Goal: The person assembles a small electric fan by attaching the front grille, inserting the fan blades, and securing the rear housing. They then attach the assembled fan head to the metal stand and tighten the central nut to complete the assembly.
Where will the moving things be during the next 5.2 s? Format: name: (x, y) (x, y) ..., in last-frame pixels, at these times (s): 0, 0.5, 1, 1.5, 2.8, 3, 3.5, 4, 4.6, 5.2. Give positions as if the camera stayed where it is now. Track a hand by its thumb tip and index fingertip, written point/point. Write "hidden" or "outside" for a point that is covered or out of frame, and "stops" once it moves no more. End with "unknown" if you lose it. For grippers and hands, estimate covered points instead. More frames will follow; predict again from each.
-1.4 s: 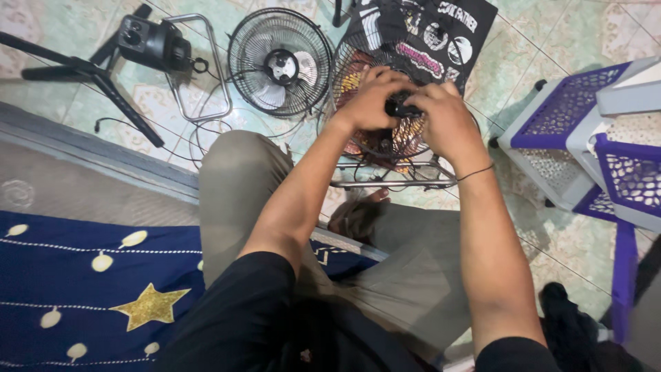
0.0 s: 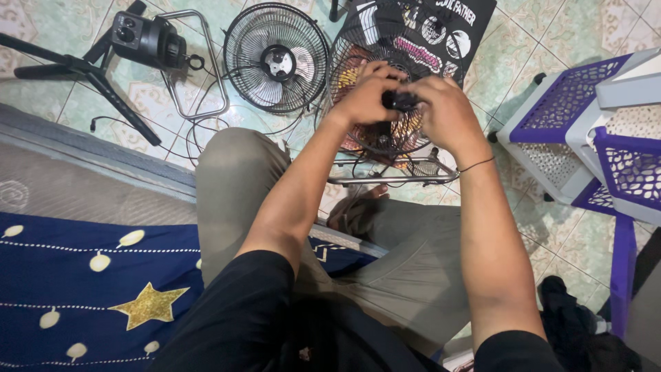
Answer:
black and silver folding multi-tool: (405, 100) (410, 98) (410, 93) (420, 90) (454, 93) (473, 96) hidden hidden hidden hidden
left hand: (396, 120)/(403, 93) (395, 119)/(395, 92) (400, 110)/(405, 80) (404, 113)/(400, 94) (387, 113)/(389, 107) (398, 111)/(397, 102) (404, 98)/(410, 80) (395, 105)/(404, 87) (335, 54)/(340, 27) (329, 82)/(313, 43)
right hand: (416, 107)/(408, 83) (412, 108)/(414, 83) (403, 88)/(428, 96) (407, 92)/(428, 75) (474, 92)/(469, 76) (495, 84)/(487, 71) (401, 101)/(406, 102) (392, 111)/(393, 115) (387, 107)/(388, 110) (394, 110)/(401, 111)

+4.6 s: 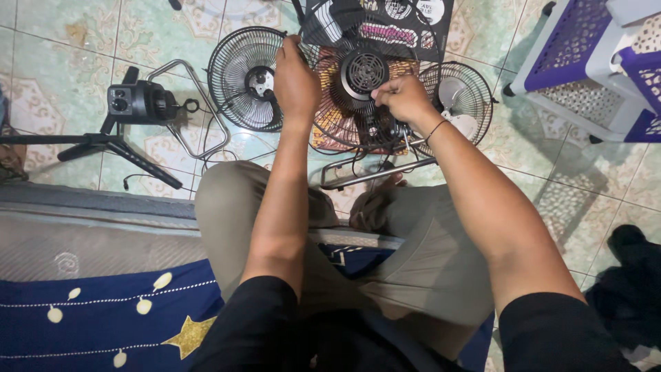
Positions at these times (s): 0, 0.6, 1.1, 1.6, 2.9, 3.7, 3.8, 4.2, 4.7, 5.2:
black wire-grille fan with chrome stand: (362, 85) (355, 89) (355, 101) (364, 103) stops
black and silver folding multi-tool: hidden hidden (391, 56) (363, 64) (346, 67) (349, 73) (355, 60) (349, 73) (347, 76) (356, 58)
left hand: (300, 64)/(296, 37) (305, 90)/(280, 59) (303, 80)/(295, 61) (341, 84)/(343, 66) (340, 84)/(345, 54) (345, 85)/(351, 72) stops
right hand: (372, 95)/(375, 97) (378, 96)/(388, 95) (382, 60)/(390, 40) (358, 71)/(360, 50) (346, 77)/(336, 57) (338, 79)/(349, 53) (338, 74)/(364, 52) (353, 87)/(349, 51) (353, 76)/(340, 65) (347, 72)/(357, 40)

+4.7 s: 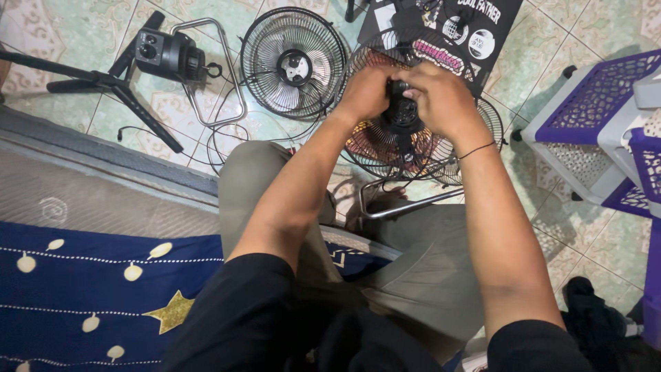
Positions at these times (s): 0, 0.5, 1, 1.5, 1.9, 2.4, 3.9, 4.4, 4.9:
black and silver folding multi-tool: (404, 86) (417, 71) (421, 69) (415, 72) (406, 71) (411, 77) (408, 70) (406, 81) (403, 79)
left hand: (385, 92)/(399, 76) (383, 90)/(397, 75) (389, 87)/(391, 85) (394, 97)/(401, 73) (392, 97)/(393, 82) (386, 91)/(394, 78) (381, 89)/(389, 84) (383, 89)/(396, 63) (383, 90)/(398, 62)
right hand: (410, 87)/(401, 73) (404, 82)/(424, 52) (414, 82)/(417, 48) (421, 90)/(402, 71) (401, 89)/(414, 43) (409, 81)/(416, 41) (415, 80)/(406, 46) (405, 86)/(407, 68) (403, 93)/(403, 47)

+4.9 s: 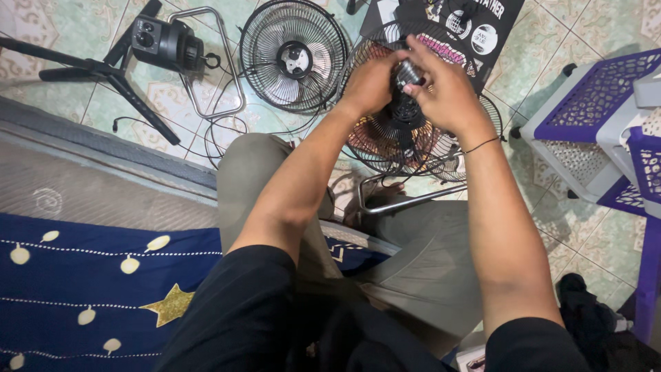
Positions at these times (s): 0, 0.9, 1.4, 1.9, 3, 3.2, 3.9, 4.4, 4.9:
left hand: (388, 85)/(404, 57) (392, 84)/(399, 73) (386, 87)/(395, 81) (387, 87)/(408, 38) (391, 85)/(406, 49) (391, 86)/(407, 50) (384, 86)/(410, 55) (383, 87)/(405, 56) (390, 89)/(412, 69)
right hand: (409, 89)/(410, 42) (399, 78)/(413, 59) (415, 89)/(421, 50) (427, 86)/(407, 72) (410, 89)/(415, 49) (414, 88)/(416, 44) (415, 83)/(418, 63) (418, 86)/(415, 52) (406, 80)/(420, 66)

